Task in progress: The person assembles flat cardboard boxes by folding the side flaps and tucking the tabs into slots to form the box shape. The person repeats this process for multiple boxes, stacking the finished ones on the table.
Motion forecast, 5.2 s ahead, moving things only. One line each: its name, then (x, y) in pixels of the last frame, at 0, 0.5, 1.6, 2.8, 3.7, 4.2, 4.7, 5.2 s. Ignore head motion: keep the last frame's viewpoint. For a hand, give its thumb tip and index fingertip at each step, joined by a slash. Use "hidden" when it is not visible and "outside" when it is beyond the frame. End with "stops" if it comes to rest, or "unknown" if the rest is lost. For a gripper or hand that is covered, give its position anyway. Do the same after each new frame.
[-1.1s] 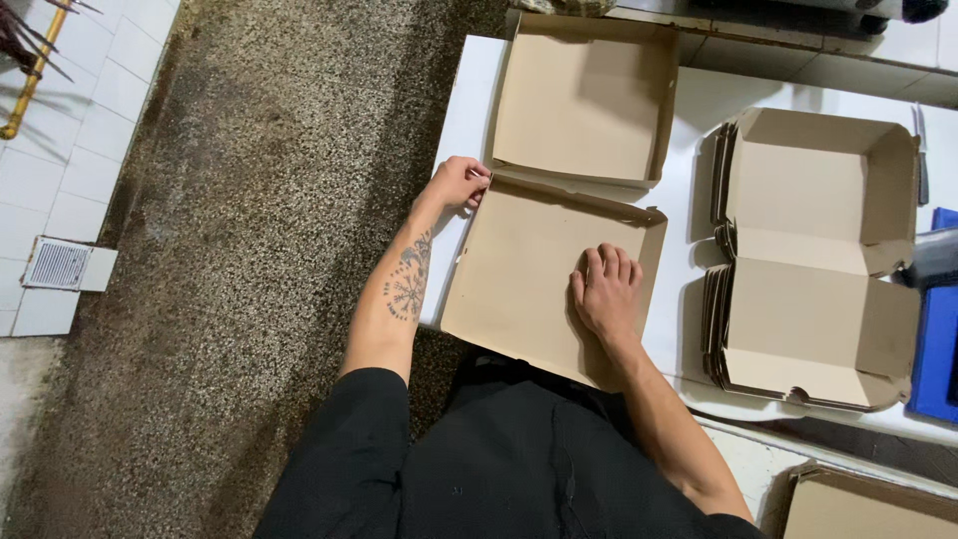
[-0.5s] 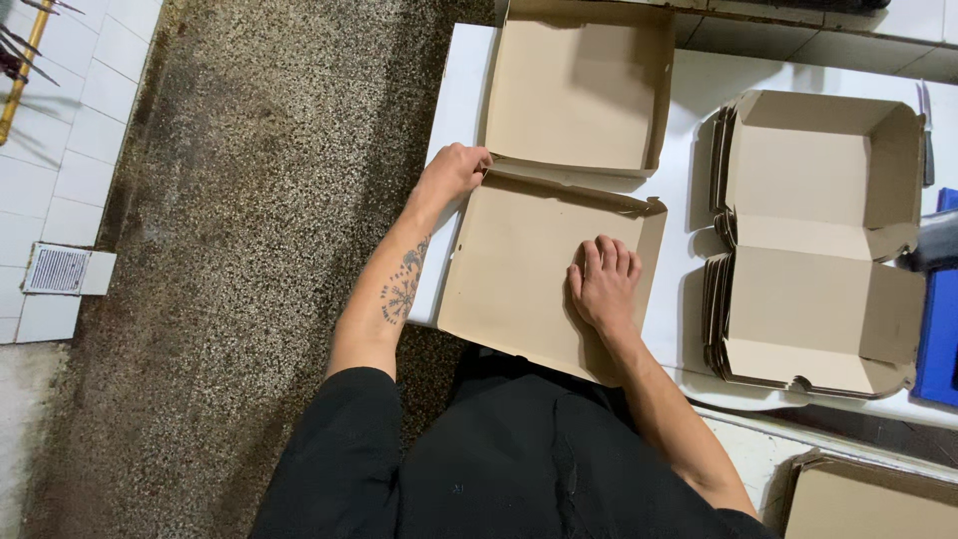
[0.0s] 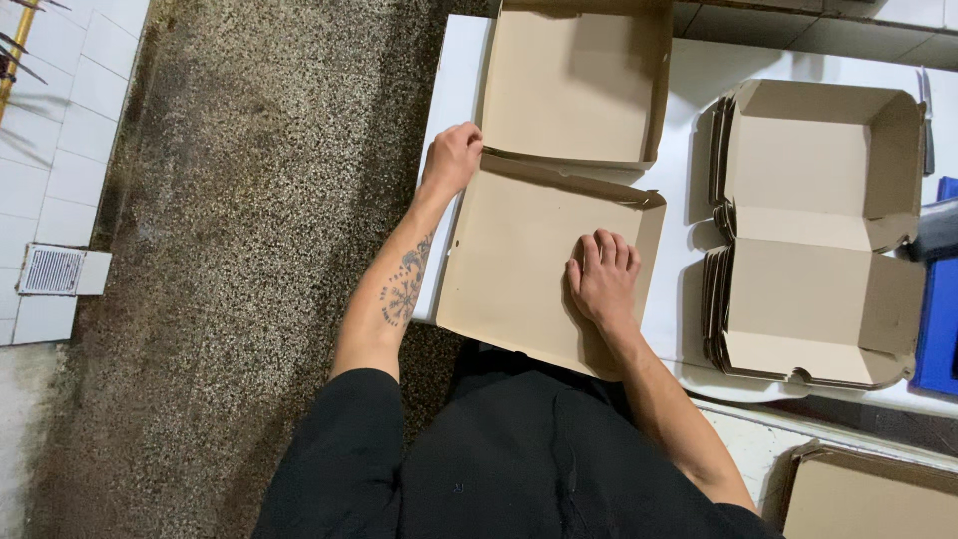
left hand: (479, 146)/(481, 141) (435, 318)/(440, 304) (448, 331)/(439, 313) (446, 331)/(440, 310) (446, 333)/(442, 305) (447, 326)/(437, 298) (440, 328)/(434, 297) (423, 318)/(429, 271)
right hand: (571, 263)/(584, 239) (570, 266)/(583, 242) (566, 262)/(580, 240) (567, 262)/(580, 239) (567, 261)/(581, 240) (567, 262)/(581, 239) (568, 262)/(582, 240) (607, 266)/(611, 252)

